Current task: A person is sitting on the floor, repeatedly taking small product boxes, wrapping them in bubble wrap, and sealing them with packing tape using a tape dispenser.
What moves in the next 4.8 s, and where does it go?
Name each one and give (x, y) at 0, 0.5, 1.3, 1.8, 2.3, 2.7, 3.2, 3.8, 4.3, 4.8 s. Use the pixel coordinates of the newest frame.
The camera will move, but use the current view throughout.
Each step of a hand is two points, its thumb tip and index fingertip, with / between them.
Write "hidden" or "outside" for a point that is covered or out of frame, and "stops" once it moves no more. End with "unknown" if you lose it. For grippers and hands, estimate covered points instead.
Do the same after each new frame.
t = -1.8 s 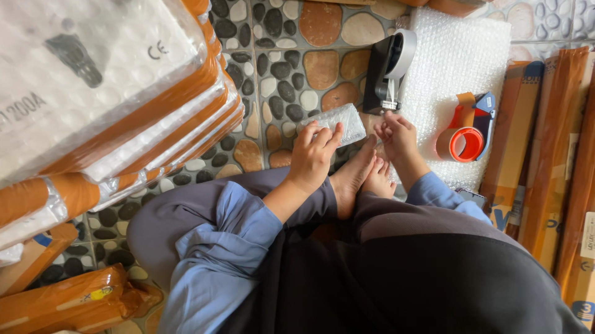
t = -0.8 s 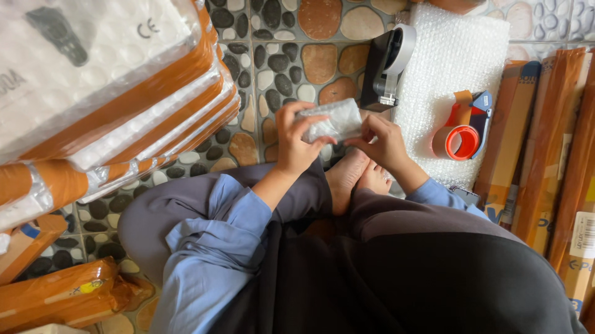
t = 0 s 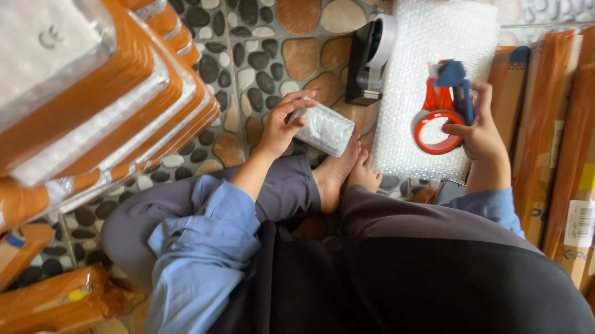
small bubble-wrapped box: (323, 128) (301, 107) (305, 126) (293, 118) (302, 111) (305, 113) (299, 111) (308, 112) (292, 103) (290, 103)
red and blue handheld tape dispenser: (444, 111) (356, 136) (361, 150) (361, 142) (350, 137) (339, 131) (342, 136) (347, 127) (336, 131) (349, 112)
left hand: (305, 125)/(317, 110) (364, 174)/(371, 104) (302, 148)/(302, 105) (339, 161)/(347, 123) (291, 134)/(298, 86) (305, 147)/(324, 103) (274, 123)/(307, 77) (319, 147)/(325, 104) (283, 124)/(284, 80) (288, 138)/(308, 88)
right hand: (445, 133)/(470, 94) (373, 168)/(351, 127) (369, 181)/(355, 141) (372, 173)/(354, 132) (363, 166)/(341, 129) (351, 163)/(334, 121) (353, 165)/(335, 127) (354, 162)/(339, 117) (347, 163)/(326, 124) (349, 146)/(341, 103)

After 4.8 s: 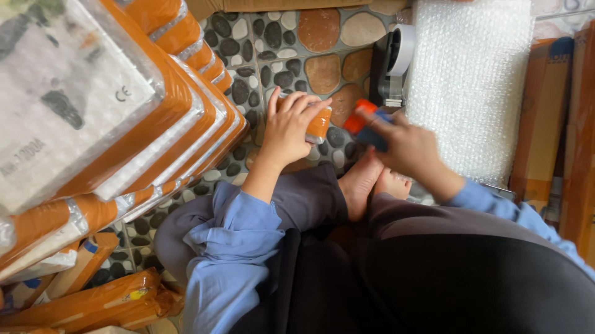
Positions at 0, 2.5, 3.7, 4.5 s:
red and blue handheld tape dispenser: (370, 125) (482, 124) (517, 117) (479, 129)
bubble wrap sheet: (470, 93) (470, 93) (444, 124) (316, 108)
left hand: (313, 153)/(329, 107) (387, 177)/(397, 160) (419, 170)/(458, 120) (284, 169)/(274, 131)

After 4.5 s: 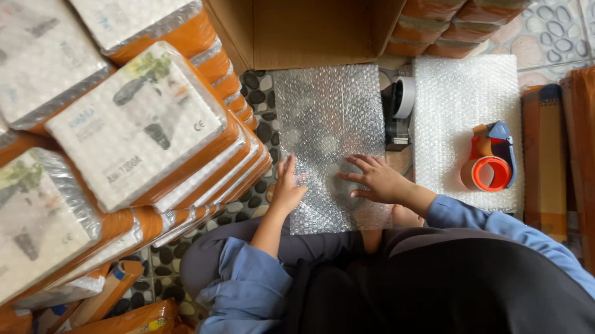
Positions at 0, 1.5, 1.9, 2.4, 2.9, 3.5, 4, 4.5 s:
bubble wrap sheet: (332, 147) (340, 174) stops
small white AM-1200A product box: hidden hidden hidden hidden (317, 22) (322, 139) (324, 128) (323, 134)
left hand: (304, 197)/(296, 162) (308, 159)/(308, 146) (308, 158)/(309, 145) (308, 158)/(308, 146) (314, 167)/(313, 151) (312, 154)/(291, 140) (316, 164)/(295, 134) (318, 163)/(295, 135)
right hand: (351, 200)/(342, 180) outside outside outside (325, 59)/(313, 40) (340, 141)/(348, 114) (334, 148)/(347, 124) (298, 131)/(288, 104)

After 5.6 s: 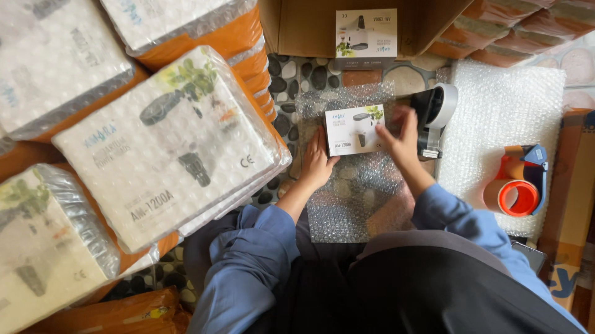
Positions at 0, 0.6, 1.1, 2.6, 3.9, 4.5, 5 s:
bubble wrap sheet: (353, 174) (353, 174) (353, 174) (352, 152) (352, 165) (367, 145) (359, 138)
small white AM-1200A product box: (355, 130) (353, 123) (353, 122) (365, 173) (360, 180) (379, 170) (369, 172)
left hand: (341, 164)/(323, 133) (339, 157)/(319, 127) (340, 156)/(319, 126) (337, 144)/(337, 152) (348, 155)/(345, 155) (364, 161)/(359, 161) (355, 187)/(365, 163)
right hand: (372, 132)/(393, 113) (364, 148)/(379, 119) (365, 149)/(380, 120) (357, 143)/(358, 139) (342, 182)/(352, 172) (363, 188)/(356, 180) (362, 176)/(365, 158)

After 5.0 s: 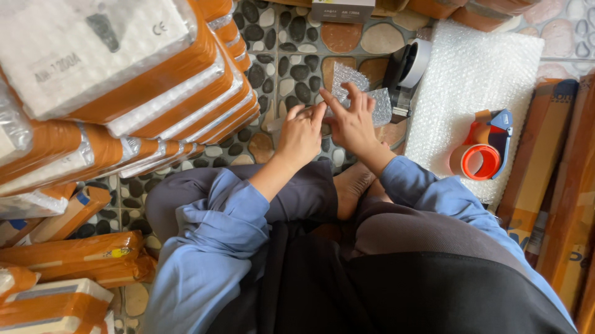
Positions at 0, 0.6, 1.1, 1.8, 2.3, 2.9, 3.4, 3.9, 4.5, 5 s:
bubble wrap sheet: (339, 104) (333, 120) (336, 119) (332, 120) (331, 120) (333, 117) (335, 117) (333, 117) (330, 116) (329, 115)
left hand: (318, 134)/(328, 108) (318, 138)/(331, 121) (330, 131)/(328, 128) (325, 139)/(330, 128) (323, 139)/(330, 127) (323, 136)/(331, 125) (322, 137)/(330, 126) (322, 136)/(330, 125) (321, 137)/(329, 132) (319, 136)/(316, 134)
right hand: (325, 124)/(327, 102) (393, 100)/(386, 100) (333, 152)/(325, 138) (403, 111)/(404, 110) (411, 105)/(409, 111) (406, 129)/(401, 134) (410, 134)/(397, 133) (400, 132)/(396, 137) (352, 123)/(355, 127) (331, 138)/(348, 136)

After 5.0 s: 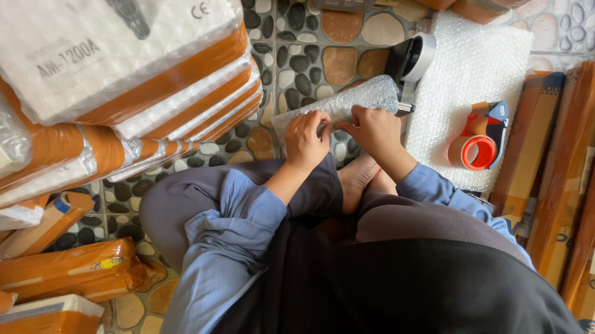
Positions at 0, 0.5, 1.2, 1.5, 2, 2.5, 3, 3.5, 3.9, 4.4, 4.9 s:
bubble wrap sheet: (337, 107) (312, 100) (336, 109) (339, 110) stops
small white AM-1200A product box: (337, 109) (314, 102) (335, 114) (338, 115) stops
left hand: (330, 129)/(328, 127) (303, 150)/(274, 141) (337, 124)/(322, 122) (337, 121)/(335, 105) (333, 124)/(321, 118) (334, 117)/(329, 103) (338, 118)/(338, 114) (345, 128)/(344, 115) (345, 131)/(343, 115) (345, 132)/(340, 134) (345, 137)/(340, 124)
right hand: (340, 131)/(358, 129) (324, 141)/(359, 70) (343, 119)/(344, 112) (341, 118)/(351, 88) (347, 115)/(362, 105) (343, 111)/(346, 97) (347, 112)/(346, 109) (419, 103)/(423, 99) (402, 120)/(401, 125) (336, 116)/(345, 132) (344, 133)/(365, 133)

